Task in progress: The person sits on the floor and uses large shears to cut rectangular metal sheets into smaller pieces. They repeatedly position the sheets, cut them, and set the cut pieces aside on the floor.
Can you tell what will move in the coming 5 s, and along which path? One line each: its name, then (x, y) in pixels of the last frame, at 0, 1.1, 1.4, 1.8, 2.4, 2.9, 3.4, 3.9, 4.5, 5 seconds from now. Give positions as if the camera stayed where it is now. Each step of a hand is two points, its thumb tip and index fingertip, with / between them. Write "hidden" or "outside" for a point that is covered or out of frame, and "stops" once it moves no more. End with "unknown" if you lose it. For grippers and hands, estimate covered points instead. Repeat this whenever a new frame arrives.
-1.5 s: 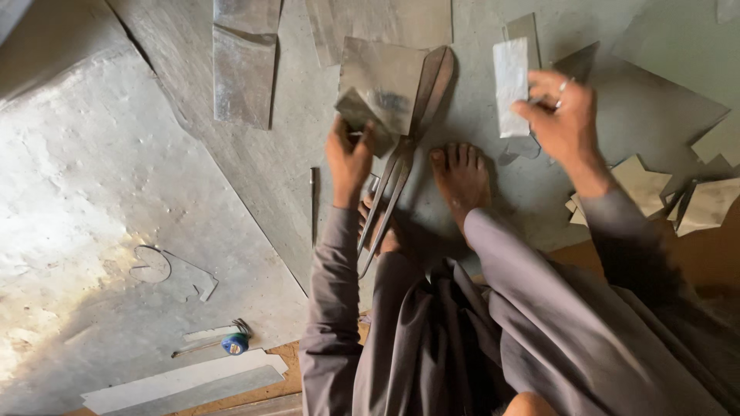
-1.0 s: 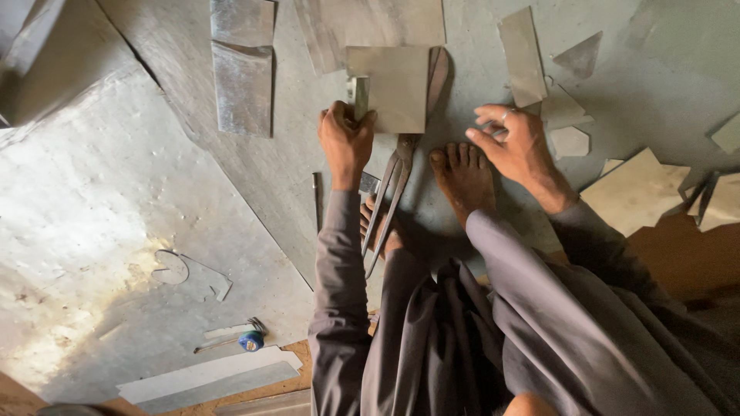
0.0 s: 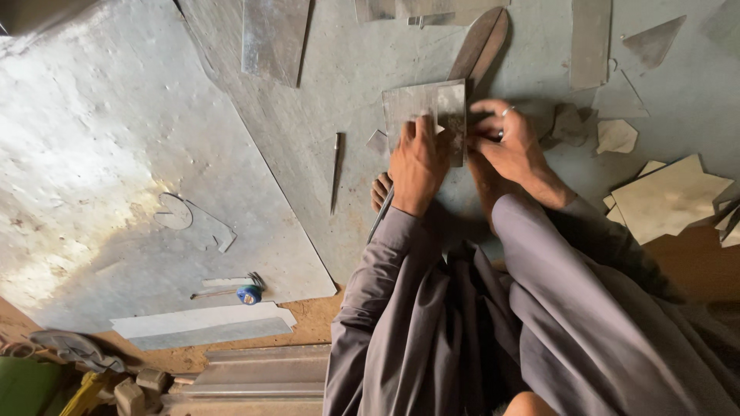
small notched metal template: (446, 133) (451, 124) (453, 122) (454, 129) (533, 37) (517, 25) (499, 45) (500, 47) (511, 43) (501, 45)
square metal sheet: (425, 120) (427, 118) (429, 118) (428, 126) (489, 34) (465, 18) (453, 39) (454, 43) (459, 33) (448, 37)
left hand: (450, 137)/(434, 115) (457, 167)/(450, 125) (459, 167)/(451, 128) (457, 173)/(451, 130) (387, 237)/(388, 218) (396, 252)/(395, 239) (401, 247)/(400, 231) (392, 253)/(397, 231) (397, 228)/(381, 227) (400, 223)/(383, 229)
right hand: (469, 142)/(473, 109) (470, 141)/(469, 91) (469, 143)/(470, 90) (460, 150)/(474, 90) (529, 77)/(567, 3) (506, 69)/outside (489, 85)/(528, 21) (491, 87)/(527, 22) (495, 82)/(540, 14) (486, 85)/(528, 17)

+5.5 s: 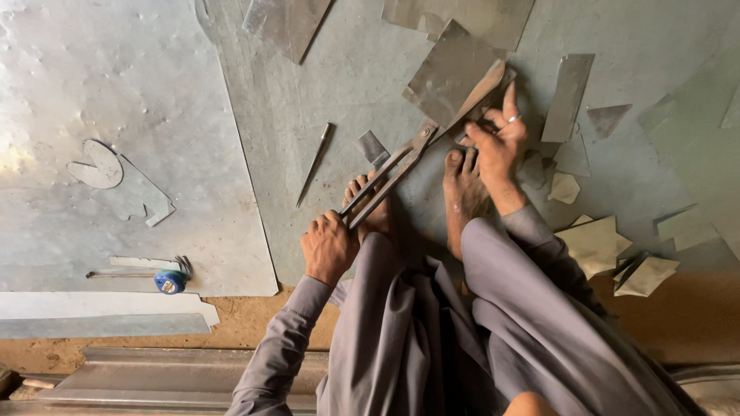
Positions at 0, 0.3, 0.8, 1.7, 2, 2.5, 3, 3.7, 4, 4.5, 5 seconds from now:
large metal shears: (424, 136) (419, 140) (422, 137) (483, 99) stops
small notched metal template: (488, 102) (475, 109) (477, 106) (405, 112) (388, 42) (370, 106) (417, 136) (444, 130) (446, 127) stops
square metal sheet: (453, 76) (437, 82) (436, 80) (426, 62) (424, 56) (424, 96) (437, 129) (434, 122) (435, 119) stops
rectangular metal strip: hidden hidden hidden (522, 116) (568, 87) (573, 94) stops
left hand: (357, 226)/(334, 228) (365, 230)/(344, 225) (362, 221)/(344, 220) (411, 98)/(404, 98) (411, 86)/(376, 47) (394, 114)/(383, 130) (423, 145)/(408, 138) (436, 178)/(449, 127) (445, 175)/(452, 123) (444, 173)/(453, 122) (444, 169)/(452, 126)
right hand: (470, 128)/(508, 82) (455, 133)/(495, 91) (457, 131)/(500, 90) (505, 136)/(520, 122) (540, 116)/(568, 101) (461, 130)/(468, 105) (450, 146)/(465, 116) (453, 148)/(468, 102) (453, 145)/(468, 101) (456, 145)/(467, 101) (449, 149)/(467, 101)

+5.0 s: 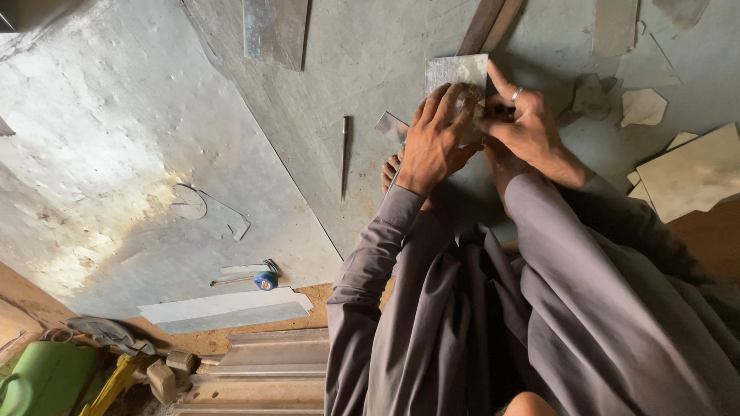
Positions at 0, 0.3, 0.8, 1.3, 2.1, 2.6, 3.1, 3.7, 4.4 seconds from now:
large metal shears: (452, 84) (452, 84) (445, 103) (434, 130) (437, 126) (437, 125) (437, 122) (446, 115) (440, 121)
small notched metal template: (469, 95) (470, 95) (525, 33) outside (494, 51) (496, 50) (504, 37) (504, 31) (496, 57)
square metal sheet: (456, 92) (456, 92) (499, 29) outside (464, 44) (466, 43) (467, 35) (467, 28) (457, 53)
left hand: (479, 147)/(474, 99) (480, 146)/(477, 97) (386, 232)/(390, 205) (387, 248)/(388, 235) (399, 239)/(401, 227) (399, 241)/(400, 224) (402, 228)/(388, 222) (407, 217)/(388, 221) (411, 220)/(395, 219)
right hand: (482, 122)/(488, 63) (477, 125)/(489, 62) (522, 71)/outside (546, 11)/outside (498, 77)/(531, 4) (496, 77)/(522, 18) (494, 75)/(534, 5) (494, 75)/(535, 0) (482, 101)/(520, 33)

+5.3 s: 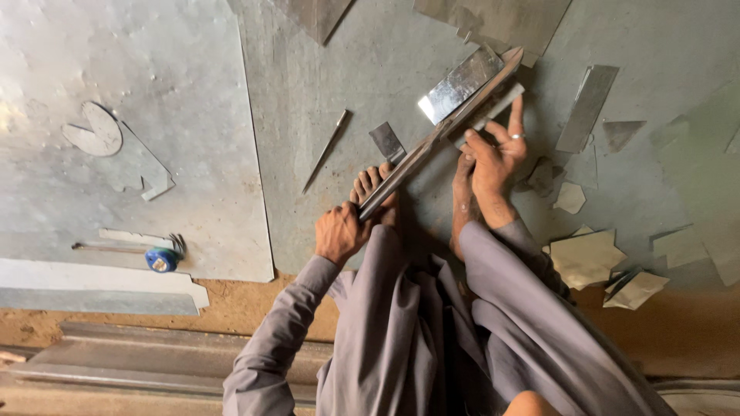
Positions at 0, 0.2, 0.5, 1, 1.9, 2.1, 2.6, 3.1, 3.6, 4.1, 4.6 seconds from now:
small notched metal template: (490, 113) (498, 122) (460, 153) (421, 61) (440, 143) (424, 141) (443, 143) (447, 140) (445, 138) (445, 137) (526, 91)
square metal sheet: (460, 86) (460, 86) (460, 86) (451, 71) (455, 149) (444, 145) (438, 145) (440, 140) (440, 138) (439, 137) (515, 90)
rectangular metal strip: hidden (498, 125) (470, 176) (591, 106) stops
left hand: (370, 219)/(349, 220) (387, 219)/(350, 224) (429, 177)/(405, 165) (442, 85)/(414, 72) (453, 159)/(437, 157) (444, 151)/(425, 154) (444, 155)/(432, 129) (443, 185)/(456, 135) (441, 184)/(455, 140) (445, 175)/(455, 136) (348, 238)/(354, 219)
right hand: (470, 137)/(514, 98) (484, 149)/(523, 115) (459, 180)/(470, 158) (561, 126)/(586, 111) (462, 142)/(466, 131) (456, 148)/(461, 128) (451, 150)/(463, 119) (457, 160)/(467, 115) (458, 160)/(464, 114) (447, 165)/(464, 114) (520, 113)/(551, 71)

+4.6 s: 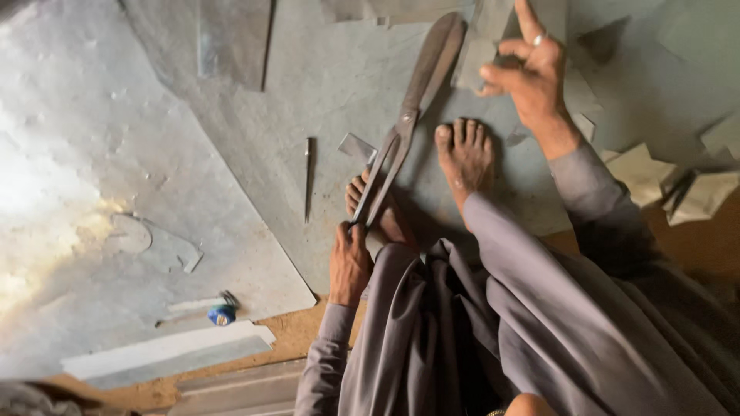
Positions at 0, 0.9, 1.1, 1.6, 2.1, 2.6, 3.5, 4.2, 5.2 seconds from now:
large metal shears: (406, 120) (402, 124) (404, 123) (404, 124) (407, 119) (412, 115) (412, 112) (413, 109) (411, 95)
small notched metal template: (486, 44) (454, 56) (454, 57) (457, 59) (462, 52) (462, 44) (450, 73) (440, 135) (371, 160)
square metal sheet: (479, 44) (438, 53) (438, 54) (436, 57) (437, 56) (425, 53) (409, 91) (450, 130) (569, 17)
left hand: (358, 245)/(359, 226) (373, 246)/(370, 232) (372, 245)/(371, 234) (367, 241)/(367, 227) (370, 233)/(353, 231) (375, 220)/(356, 226) (379, 218)/(363, 223) (386, 201)/(360, 210) (371, 159)/(370, 160)
right hand: (486, 71)/(507, 11) (456, 83)/(484, 16) (455, 81)/(485, 17) (455, 83)/(484, 14) (452, 81)/(486, 11) (454, 80)/(488, 9) (440, 99)/(473, 34) (448, 160)/(454, 143) (564, 56)/(585, 41)

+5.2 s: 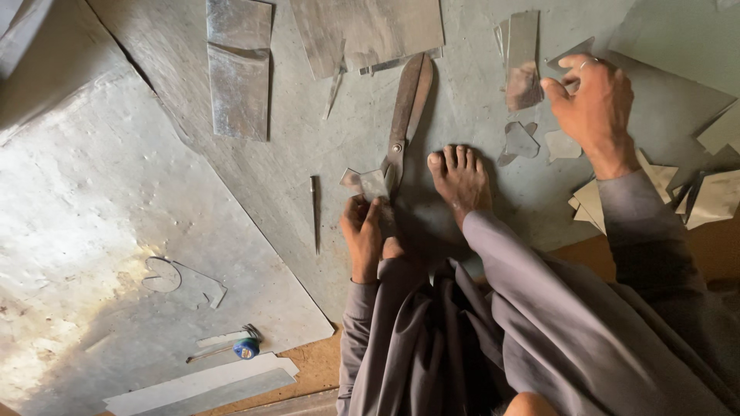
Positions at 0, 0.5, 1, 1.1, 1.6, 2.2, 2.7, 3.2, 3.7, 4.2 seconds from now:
small notched metal template: (377, 199) (388, 189) (384, 193) (376, 198) (401, 176) (422, 163) (425, 157) stops
large rectangular metal sheet: (368, 32) (363, 40) (372, 43) (398, 57) (384, 172) (380, 168) stops
thin metal sliver: (334, 90) (334, 90) (323, 80) (316, 84) (317, 113) stops
left hand: (376, 199)/(376, 199) (386, 192)/(383, 192) (383, 200)/(381, 199) (375, 210)/(374, 201) (398, 190)/(392, 180) (432, 208)/(411, 155) (439, 198)/(421, 151) stops
right hand: (544, 83)/(562, 67) (407, 36)/(433, 15) (441, 23)/(452, 19) (462, 57)/(469, 49) (437, 159)/(439, 135) (448, 169)/(437, 125) (444, 168)/(436, 124) (443, 168)/(436, 124) (438, 174)/(435, 122) (436, 176)/(434, 123)

